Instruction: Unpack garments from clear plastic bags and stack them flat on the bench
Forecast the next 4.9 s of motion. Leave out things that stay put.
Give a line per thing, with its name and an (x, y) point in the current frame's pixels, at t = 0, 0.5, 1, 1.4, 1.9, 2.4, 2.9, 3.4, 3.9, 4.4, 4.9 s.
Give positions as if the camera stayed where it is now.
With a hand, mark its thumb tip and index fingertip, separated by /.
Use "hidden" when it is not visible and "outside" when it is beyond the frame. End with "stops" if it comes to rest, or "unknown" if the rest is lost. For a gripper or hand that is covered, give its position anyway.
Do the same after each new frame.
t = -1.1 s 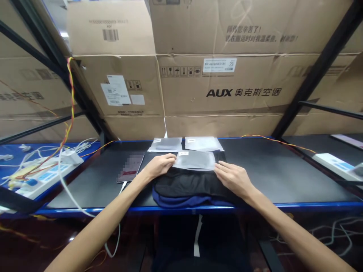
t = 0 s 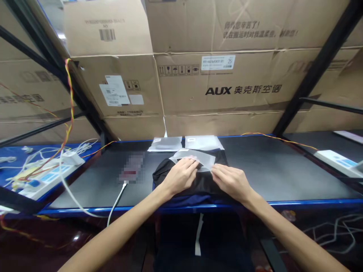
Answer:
clear plastic bag with label: (196, 159) (196, 159) (195, 156) (194, 153) (199, 141) stops
black garment: (199, 162) (197, 165) (195, 177) (196, 178) (197, 175) (200, 165) (204, 167) (205, 166) (215, 170) (214, 168) (206, 169)
left hand: (196, 171)/(202, 163) (193, 169)/(200, 164) (187, 184)/(193, 181) (183, 184)/(193, 182) (183, 182)/(192, 181) (187, 166)/(195, 161) (189, 176)/(203, 165) (190, 174)/(200, 170) (214, 170)/(214, 162) (221, 175)/(217, 168) (189, 161)/(192, 153)
right hand: (214, 172)/(210, 174) (216, 172)/(211, 173) (217, 166)/(213, 167) (215, 161)/(207, 160) (216, 147)/(211, 145) (214, 163)/(209, 161) (220, 171)/(214, 166) (223, 173)/(216, 166) (230, 164)/(223, 159) (225, 171)/(219, 160) (224, 173)/(218, 164)

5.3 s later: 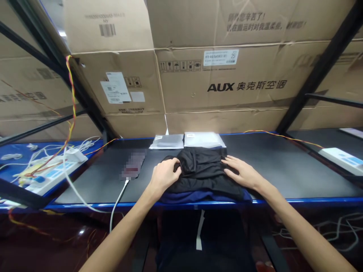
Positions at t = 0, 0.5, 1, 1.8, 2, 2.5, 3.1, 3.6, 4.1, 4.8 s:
left hand: (178, 168)/(180, 164) (198, 170)/(192, 167) (159, 160)/(157, 165) (173, 164)/(176, 157) (171, 163)/(173, 163) (163, 191)/(172, 193) (184, 162)/(188, 154) (188, 145)/(189, 145) (189, 147)/(188, 143) unknown
right hand: (225, 170)/(220, 162) (226, 170)/(221, 162) (226, 170)/(221, 162) (228, 169)/(224, 166) (234, 169)/(230, 167) (244, 190)/(237, 190) (223, 161)/(216, 155) (224, 151)/(228, 151) (221, 155)/(222, 149) (208, 180)/(203, 162)

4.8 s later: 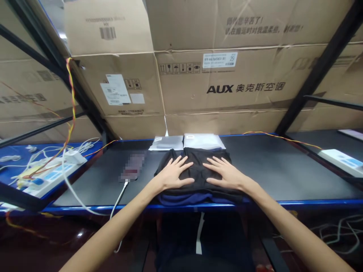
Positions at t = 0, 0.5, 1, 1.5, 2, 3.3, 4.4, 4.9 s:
clear plastic bag with label: (167, 143) (167, 143) (168, 142) (175, 139) (198, 158) (203, 159) (196, 157) (196, 157)
black garment: (170, 142) (170, 142) (171, 141) (177, 138) (199, 156) (203, 158) (197, 156) (199, 160)
right hand: (208, 182)/(203, 164) (208, 180)/(203, 164) (208, 180)/(204, 165) (209, 178)/(205, 164) (219, 170)/(213, 165) (189, 172)/(188, 174) (222, 168)/(220, 171) (219, 169)/(216, 171)

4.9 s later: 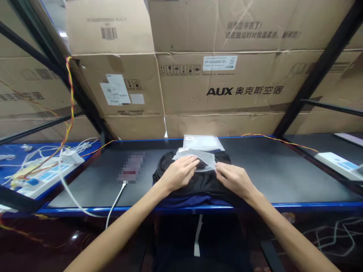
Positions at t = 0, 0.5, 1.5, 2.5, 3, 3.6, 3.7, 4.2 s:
clear plastic bag with label: (196, 158) (196, 158) (197, 155) (201, 142) stops
black garment: (199, 162) (198, 164) (201, 182) (203, 172) (206, 167) (206, 164) (206, 165) (221, 168)
left hand: (195, 170)/(201, 162) (193, 169)/(200, 164) (185, 186)/(199, 185) (191, 171)/(198, 169) (203, 177)/(206, 166) (190, 171)/(201, 168) (193, 170)/(201, 166) (220, 175)/(219, 168)
right hand: (218, 170)/(215, 172) (219, 171)/(216, 173) (216, 165)/(206, 164) (216, 153)/(212, 150) (222, 166)/(216, 164) (224, 171)/(219, 166) (224, 171)/(218, 166) (235, 160)/(229, 155)

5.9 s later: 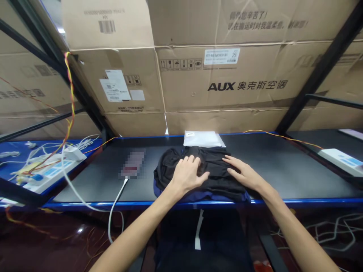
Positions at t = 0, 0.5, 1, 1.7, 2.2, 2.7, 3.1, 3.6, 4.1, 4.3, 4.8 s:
black garment: (207, 166) (199, 165) (197, 166) (199, 166) (199, 170) (200, 169) stops
left hand: (207, 173)/(199, 167) (175, 149)/(172, 156) (164, 161)/(160, 165) (176, 162)/(179, 160) (165, 182)/(173, 183) (180, 156)/(188, 150) (186, 149)/(186, 151) (190, 149)/(187, 151) (189, 155)/(190, 149) (192, 172)/(195, 158) (194, 176)/(196, 159)
right hand: (228, 169)/(222, 160) (228, 169)/(222, 160) (229, 169)/(222, 160) (226, 171)/(224, 170) (232, 187)/(228, 187) (232, 166)/(227, 157) (230, 152)/(228, 154) (227, 149)/(226, 151) (223, 148)/(221, 149) (206, 165)/(202, 158) (203, 173)/(198, 159)

